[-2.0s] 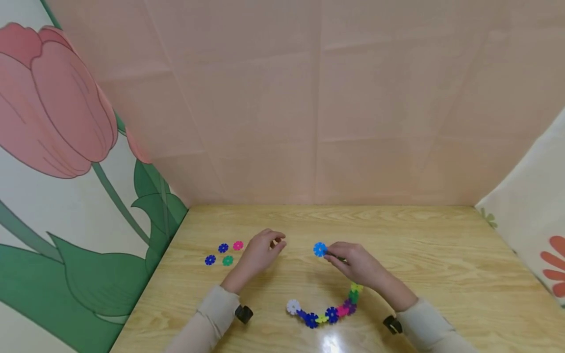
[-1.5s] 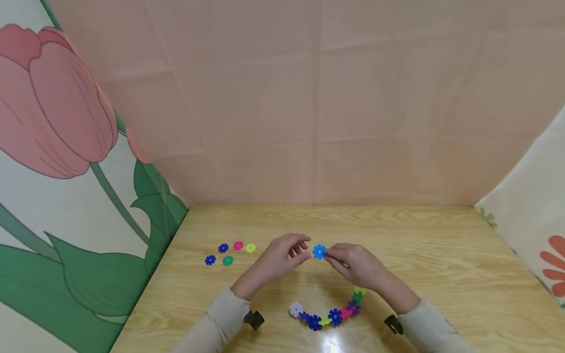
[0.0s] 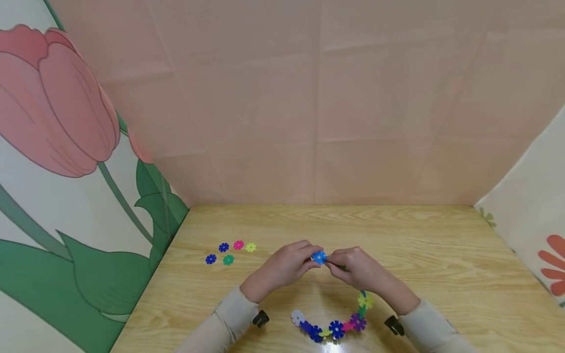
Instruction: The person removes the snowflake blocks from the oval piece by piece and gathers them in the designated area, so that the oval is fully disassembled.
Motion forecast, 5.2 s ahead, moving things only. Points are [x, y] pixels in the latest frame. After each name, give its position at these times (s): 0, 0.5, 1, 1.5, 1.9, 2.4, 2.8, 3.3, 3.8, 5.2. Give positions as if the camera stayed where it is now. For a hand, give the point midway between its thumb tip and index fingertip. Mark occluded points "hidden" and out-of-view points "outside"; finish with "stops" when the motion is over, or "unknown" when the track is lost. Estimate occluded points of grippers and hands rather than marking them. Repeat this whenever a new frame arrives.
multicolored snowflake block chain: [353, 323] [354, 322] [353, 312] [345, 310] [340, 305] [337, 304] [336, 303] [339, 302] [342, 302] [344, 300]
light blue snowflake block: [319, 258] [316, 258] [299, 258] [271, 257] [258, 260] [249, 261] stops
brown snowflake block: hidden hidden [325, 251] [325, 248] [328, 248] [328, 247] [326, 247] [322, 250] [317, 254] [305, 253]
yellow snowflake block: [365, 300] [365, 298] [363, 288] [359, 287] [355, 288] [353, 287] [350, 284] [352, 282] [353, 282] hidden
left hand: [333, 259] [330, 259] [312, 260] [283, 259] [271, 262] [262, 263] [260, 261] [294, 255] [330, 254] [323, 257]
right hand: [336, 266] [334, 265] [334, 256] [338, 255] [343, 255] [344, 260] [343, 258] [341, 259] stops

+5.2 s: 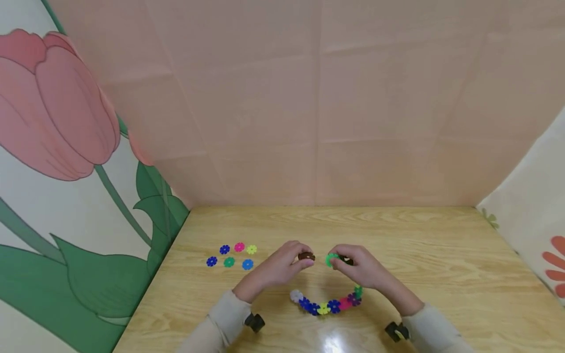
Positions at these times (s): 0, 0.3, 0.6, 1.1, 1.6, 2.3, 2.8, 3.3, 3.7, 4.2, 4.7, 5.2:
multicolored snowflake block chain: [346, 303] [341, 302] [337, 302] [340, 305] [339, 303] [336, 308] [341, 305] [341, 303] [342, 303] [341, 303] [341, 310] [341, 305]
brown snowflake block: [306, 256] [293, 252] [282, 252] [270, 250] stops
bright green snowflake block: [331, 259] [332, 257] [331, 256] [331, 257] [328, 258] [323, 259] [320, 259] [321, 257] [320, 255] [319, 255] [316, 260] [309, 260]
bright green snowflake block: hidden [341, 262] [341, 261] [341, 261] [338, 262] [334, 262] [332, 260] [332, 260] [330, 259] [330, 259] [326, 265] [329, 258]
left hand: [324, 260] [310, 255] [298, 254] [286, 250] [282, 248] [308, 249] [325, 252] [332, 257] [335, 259] [335, 260] [330, 266] [323, 259]

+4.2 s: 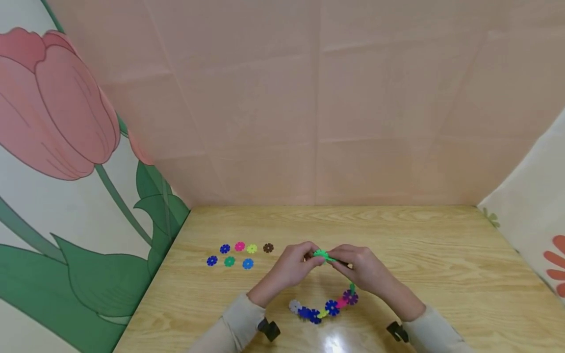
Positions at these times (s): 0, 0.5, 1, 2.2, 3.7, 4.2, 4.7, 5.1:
bright green snowflake block: [320, 255] [316, 259] [310, 259] [277, 262] hidden [268, 265] stops
left hand: [335, 260] [331, 265] [323, 259] [290, 263] [324, 256] [336, 257] [341, 260] [339, 262]

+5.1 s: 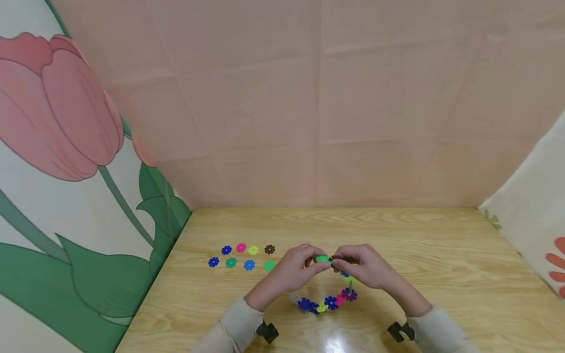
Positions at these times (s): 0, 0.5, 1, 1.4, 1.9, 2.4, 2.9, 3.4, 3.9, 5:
multicolored snowflake block chain: [341, 299] [346, 291] [347, 287] [350, 294] stops
bright green snowflake block: [323, 259] [306, 262] [261, 268] [235, 274] [218, 277] [214, 276] stops
brown snowflake block: [335, 258] [338, 254] [342, 249] [337, 251] [331, 254] [328, 254] [328, 257] [323, 258] stops
light blue snowflake block: [344, 274] [346, 264] [348, 255] [345, 258] [339, 258] [338, 258] [337, 261] [333, 261] stops
yellow snowflake block: [350, 279] [353, 271] [357, 259] [355, 261] [350, 260] [348, 260] [349, 262] [345, 260] stops
left hand: [340, 263] [321, 265] [275, 269] [249, 274] [232, 279] [227, 278] [225, 269] [277, 257] [312, 254] [337, 258]

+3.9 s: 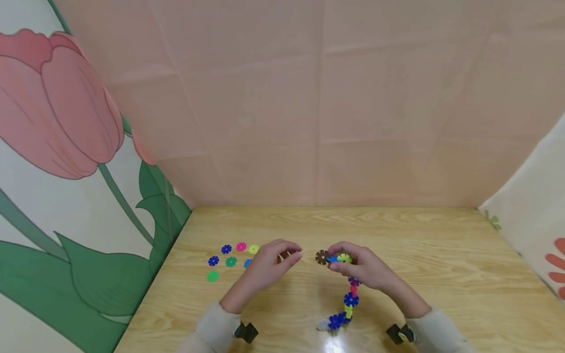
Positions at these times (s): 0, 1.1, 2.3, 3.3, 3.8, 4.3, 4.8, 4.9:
multicolored snowflake block chain: [353, 292] [352, 292] [353, 291] [342, 287] [340, 286] [341, 288] stops
brown snowflake block: [321, 257] [321, 255] [289, 259] [235, 282] [231, 281] stops
light blue snowflake block: [332, 259] [331, 259] [332, 257] [326, 256] [325, 257] [322, 258] [319, 264] [319, 264]
yellow snowflake block: [344, 258] [343, 258] [343, 256] [338, 255] [337, 255] [333, 256] [331, 261] [331, 261]
left hand: [313, 253] [338, 258] [303, 260] [249, 282] [243, 281] [272, 265] [314, 263] [321, 263]

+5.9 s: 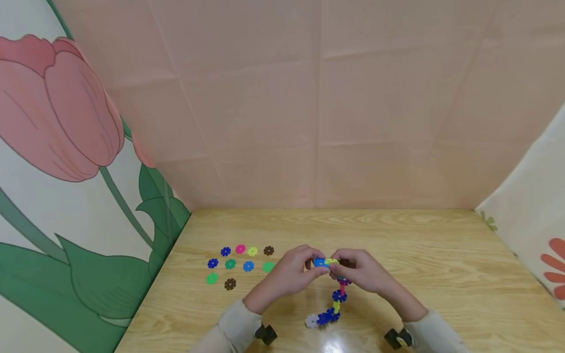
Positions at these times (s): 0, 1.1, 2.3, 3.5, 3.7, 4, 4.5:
light blue snowflake block: [319, 262] [270, 272] hidden [247, 283] stops
yellow snowflake block: [331, 261] [335, 254] [323, 260] [316, 261] stops
left hand: [338, 265] [285, 273] [277, 270] [327, 263] stops
right hand: [341, 269] [343, 261] [337, 267] [332, 267] stops

